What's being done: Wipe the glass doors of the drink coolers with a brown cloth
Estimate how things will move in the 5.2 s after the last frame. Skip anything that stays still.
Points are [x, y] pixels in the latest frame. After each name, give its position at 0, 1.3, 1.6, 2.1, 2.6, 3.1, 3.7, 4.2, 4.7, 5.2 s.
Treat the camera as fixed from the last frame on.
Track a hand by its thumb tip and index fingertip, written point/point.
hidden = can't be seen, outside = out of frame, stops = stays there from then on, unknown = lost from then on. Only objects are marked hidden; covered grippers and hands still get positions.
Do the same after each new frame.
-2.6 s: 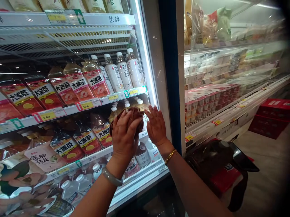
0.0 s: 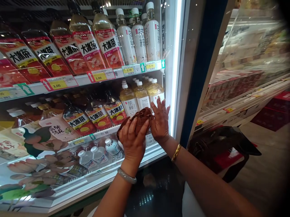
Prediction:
brown cloth: [139, 121] [109, 116] [135, 123] [128, 121] [122, 122] [110, 120] [113, 130] [112, 134] [99, 136] [85, 138]
left hand: [143, 129]/[148, 121] [118, 129]/[114, 118] [135, 133]/[138, 127] [129, 133]/[129, 124] [126, 133]/[126, 123] [118, 132]/[112, 121] [114, 139]/[104, 127] [113, 142]/[107, 131] [103, 146]/[98, 136] [92, 148]/[79, 138]
right hand: [152, 117]/[152, 102] [144, 121]/[142, 108] [143, 121]/[141, 108] [143, 121]/[142, 108] [143, 121]/[141, 108] [138, 123]/[135, 110] [120, 132]/[113, 120] [118, 133]/[111, 122] [119, 134]/[110, 123] [119, 134]/[110, 124]

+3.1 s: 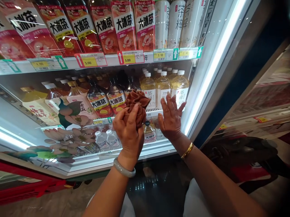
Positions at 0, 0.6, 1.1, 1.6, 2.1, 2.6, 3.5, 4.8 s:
brown cloth: [136, 105] [138, 116] [135, 120] [123, 119] [110, 119] [118, 121] [119, 120] [131, 125]
left hand: [141, 120]/[141, 106] [136, 125]/[131, 111] [134, 128]/[133, 116] [124, 130]/[123, 119] [114, 129]/[106, 117] [122, 131]/[117, 119] [121, 132]/[119, 122] [136, 134]/[131, 122]
right hand: [160, 114]/[163, 99] [142, 120]/[140, 106] [139, 121]/[136, 108] [139, 121]/[135, 108] [140, 121]/[135, 109] [139, 122]/[135, 110] [140, 123]/[135, 111] [139, 130]/[131, 118]

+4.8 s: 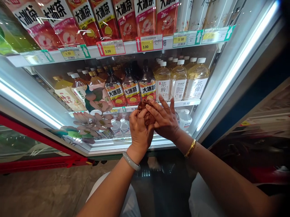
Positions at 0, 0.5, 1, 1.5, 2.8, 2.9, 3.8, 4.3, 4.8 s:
brown cloth: [146, 113] [151, 108] [150, 114] [156, 111] [182, 99] [173, 103] [192, 100] [195, 102] [202, 100]
left hand: [149, 121]/[146, 109] [147, 120]/[144, 103] [151, 120]/[144, 104] [157, 119]/[149, 102] [160, 115]/[153, 98] [161, 115]/[153, 98] [174, 117]/[170, 100] [179, 117]/[176, 100] [181, 117]/[185, 101]
right hand: [153, 118]/[147, 105] [152, 126]/[149, 109] [151, 121]/[149, 119] [156, 116]/[154, 114] [186, 106]/[182, 96] [176, 110]/[173, 102] [196, 108]/[192, 98] [199, 111]/[194, 100] [208, 111]/[203, 95]

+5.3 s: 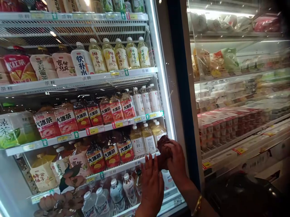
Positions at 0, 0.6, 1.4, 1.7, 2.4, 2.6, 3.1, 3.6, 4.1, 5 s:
brown cloth: [164, 151] [163, 142] [152, 110] [154, 119] [139, 79] [134, 86] [125, 68] [113, 66] [112, 56] [74, 78]
left hand: [155, 173]/[155, 158] [156, 159]/[156, 148] [151, 124]/[145, 109] [145, 126]/[141, 110] [130, 94]/[125, 77] [129, 97]/[122, 80] [117, 86]/[111, 69] [100, 87]/[95, 70] [82, 93]/[77, 75] [56, 83]/[47, 63]
right hand: [171, 157]/[164, 146] [164, 148]/[167, 138] [151, 120]/[147, 111] [156, 119]/[150, 111] [142, 81]/[137, 70] [131, 97]/[127, 86] [121, 79]/[118, 66] [110, 72]/[110, 64] [105, 61]/[104, 61] [61, 84]/[66, 82]

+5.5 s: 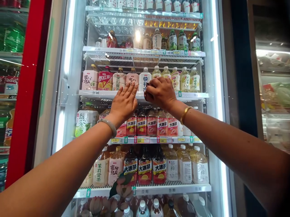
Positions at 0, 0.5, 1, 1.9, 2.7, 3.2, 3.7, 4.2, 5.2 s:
brown cloth: [152, 92] [144, 91] [139, 93] [116, 102] [101, 102] [102, 110] [115, 116] [134, 118] [151, 117]
left hand: [135, 99]/[137, 84] [127, 100]/[127, 86] [121, 103]/[122, 89] [98, 111]/[97, 96] [95, 113]/[95, 99] [92, 118]/[92, 104] [108, 128]/[104, 113] [127, 129]/[124, 113] [140, 132]/[139, 117]
right hand: [145, 92]/[145, 90] [138, 92]/[138, 91] [132, 95]/[132, 93] [111, 107]/[112, 106] [93, 106]/[95, 105] [94, 119]/[96, 118] [110, 125]/[111, 124] [128, 127]/[128, 125] [146, 127]/[145, 125]

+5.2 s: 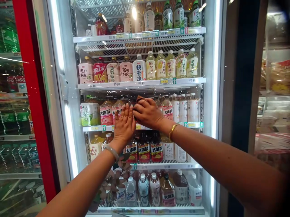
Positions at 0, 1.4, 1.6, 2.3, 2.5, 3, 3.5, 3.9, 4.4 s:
brown cloth: [141, 106] [173, 96] [172, 112] [173, 108] [185, 102] [182, 107] [183, 114] [187, 112] [201, 111]
left hand: [133, 120]/[131, 106] [158, 116]/[157, 102] [159, 115]/[156, 101] [160, 117]/[157, 103] [160, 117]/[157, 103] [162, 118]/[161, 105] [164, 120]/[162, 107] [171, 127]/[170, 114] [174, 131]/[177, 119]
right hand: [136, 115]/[136, 113] [165, 102]/[166, 99] [165, 114]/[165, 111] [165, 116]/[165, 113] [176, 107]/[176, 104] [174, 109]/[174, 106] [175, 117]/[175, 115] [179, 118]/[179, 116] [193, 114]/[194, 112]

